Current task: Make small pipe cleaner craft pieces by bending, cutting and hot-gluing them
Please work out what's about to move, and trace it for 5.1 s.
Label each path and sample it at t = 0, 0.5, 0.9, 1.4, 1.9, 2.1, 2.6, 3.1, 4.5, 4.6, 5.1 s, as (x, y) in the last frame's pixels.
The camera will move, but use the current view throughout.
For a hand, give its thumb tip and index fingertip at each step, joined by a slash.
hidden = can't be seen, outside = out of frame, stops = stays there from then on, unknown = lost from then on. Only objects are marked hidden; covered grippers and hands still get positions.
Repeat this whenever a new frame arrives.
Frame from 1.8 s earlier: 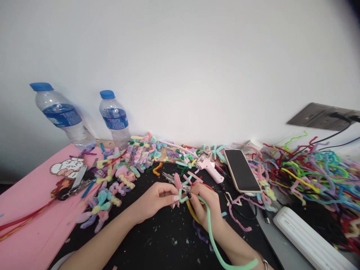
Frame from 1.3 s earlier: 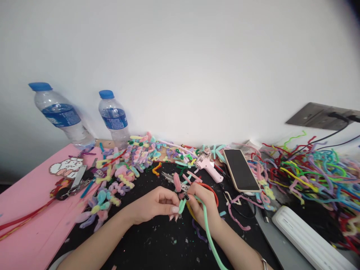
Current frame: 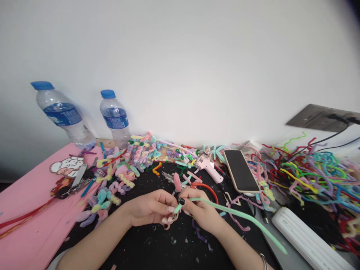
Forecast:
long mint green pipe cleaner: (219, 207) (213, 173) (213, 173) (213, 173) (215, 179) (217, 185) (217, 186) (223, 190) (227, 204) (216, 213) (206, 221)
left hand: (176, 212)/(173, 218) (177, 191)/(175, 203) (178, 196)/(176, 205) (179, 200)/(175, 206) (178, 200)/(175, 207) (178, 202)/(175, 208) (178, 202)/(175, 208) (178, 193)/(177, 205) (180, 192)/(177, 203) (179, 189)/(177, 202) (175, 183)/(178, 187)
right hand: (180, 200)/(182, 210) (184, 189)/(191, 201) (183, 191)/(189, 202) (182, 194)/(189, 203) (181, 195)/(188, 204) (181, 195)/(188, 204) (182, 196)/(188, 204) (186, 191)/(192, 199) (184, 189)/(189, 200) (183, 189)/(189, 201) (188, 186)/(187, 195)

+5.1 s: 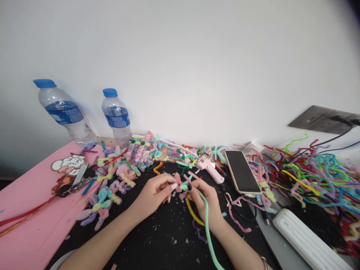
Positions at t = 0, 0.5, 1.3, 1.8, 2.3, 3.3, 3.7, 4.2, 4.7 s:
long mint green pipe cleaner: (207, 221) (207, 222) (226, 199) (211, 169) (201, 163) (201, 163) (202, 163) (202, 163) (204, 166)
left hand: (176, 183)/(179, 187) (171, 177)/(170, 187) (178, 197)/(186, 195) (179, 199)/(183, 200) (178, 195)/(181, 198) (180, 194)/(177, 201) (179, 193)/(176, 200) (179, 193)/(177, 200) (181, 190)/(182, 191)
right hand: (189, 187)/(188, 195) (190, 186)/(193, 197) (189, 189)/(192, 201) (187, 191)/(190, 203) (190, 187)/(189, 202) (191, 185)/(188, 200) (190, 185)/(187, 199) (191, 185)/(190, 202) (191, 184)/(187, 203)

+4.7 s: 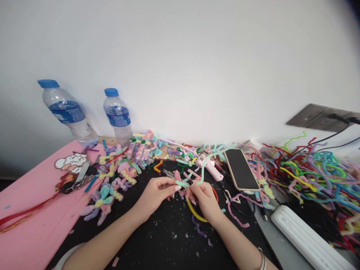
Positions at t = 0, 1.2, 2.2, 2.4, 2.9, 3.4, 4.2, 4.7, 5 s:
long mint green pipe cleaner: (204, 163) (203, 161) (212, 185) (213, 181) (209, 175) (204, 199) (189, 224) (188, 221) (182, 230)
left hand: (181, 186)/(182, 188) (178, 187)/(178, 192) (180, 187)/(177, 198) (179, 186)/(178, 195) (178, 184)/(176, 193) (179, 184)/(178, 193) (182, 190)/(182, 196) (181, 188)/(184, 194) (182, 194)/(184, 188)
right hand: (191, 180)/(187, 199) (191, 180)/(190, 200) (184, 192)/(183, 203) (191, 187)/(189, 200) (193, 184)/(192, 198) (177, 201)/(177, 204) (184, 193)/(184, 197) (187, 190)/(185, 197) (187, 189)/(187, 198)

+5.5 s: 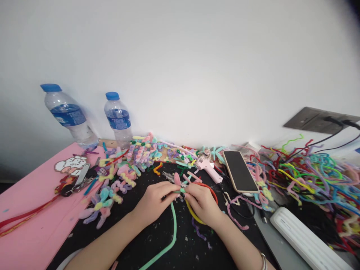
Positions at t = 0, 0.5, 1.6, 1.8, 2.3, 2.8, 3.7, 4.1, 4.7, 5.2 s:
long mint green pipe cleaner: (175, 231) (165, 231) (145, 203) (147, 202) (159, 222) (210, 184) (209, 183) (198, 170) (194, 163) (196, 161)
left hand: (177, 193)/(182, 191) (180, 195)/(182, 200) (182, 189)/(181, 195) (179, 185)/(181, 188) (182, 189)/(183, 186) (179, 183)/(179, 184) (180, 187)/(180, 191) (180, 187)/(180, 194) (181, 192)/(182, 196) (180, 190)/(180, 190)
right hand: (185, 193)/(188, 202) (186, 190)/(190, 203) (189, 186)/(188, 199) (186, 193)/(185, 194) (181, 202)/(176, 202) (186, 188)/(187, 187) (183, 193)/(182, 188) (189, 186)/(187, 187) (193, 182)/(193, 185) (194, 179)/(194, 182)

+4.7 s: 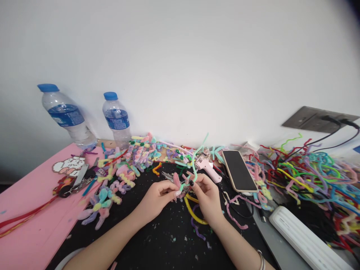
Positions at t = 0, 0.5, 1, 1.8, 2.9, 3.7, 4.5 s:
long mint green pipe cleaner: (193, 163) (195, 161) (188, 161) (182, 163) (183, 161) (168, 154) (164, 153)
pink hot glue gun: (208, 168) (208, 168) (208, 168) (208, 168) (208, 168) (207, 165) (200, 182)
left hand: (180, 192)/(181, 196) (179, 190)/(179, 190) (176, 183)/(179, 184) (180, 190)/(182, 198) (178, 189)/(180, 194) (169, 178)/(172, 181) (166, 177)/(169, 179)
right hand: (191, 182)/(192, 185) (193, 179)/(193, 182) (189, 184)/(188, 184) (187, 189)/(186, 190) (189, 183)/(188, 184) (211, 174)/(210, 162) (193, 188)/(191, 188)

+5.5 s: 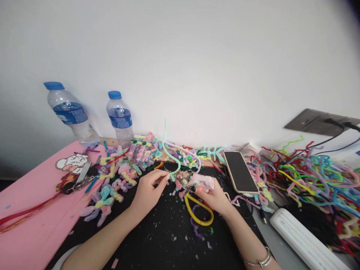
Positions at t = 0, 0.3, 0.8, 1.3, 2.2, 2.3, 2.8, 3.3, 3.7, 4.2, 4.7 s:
long mint green pipe cleaner: (166, 152) (165, 152) (163, 150) (160, 149) (173, 156) (176, 157) (188, 165) (189, 165) (188, 163) (192, 165) (192, 166)
pink hot glue gun: (201, 181) (201, 181) (201, 182) (201, 182) (207, 165) (205, 165) (209, 168) stops
left hand: (168, 177)/(171, 179) (168, 176)/(171, 177) (167, 174)/(169, 177) (164, 172)/(167, 174) (172, 181)/(175, 185) (174, 183)/(178, 188) (180, 191)/(182, 196) (182, 193)/(183, 200) (180, 191)/(181, 200) (181, 187)/(180, 198) (180, 187)/(180, 197)
right hand: (195, 189)/(193, 191) (195, 189)/(195, 192) (195, 190)/(194, 192) (194, 190)/(193, 191) (207, 173)/(211, 161) (204, 176)/(203, 165) (191, 185)/(191, 198) (191, 184)/(195, 199) (191, 185)/(193, 198) (189, 189)/(188, 200) (187, 191)/(186, 203)

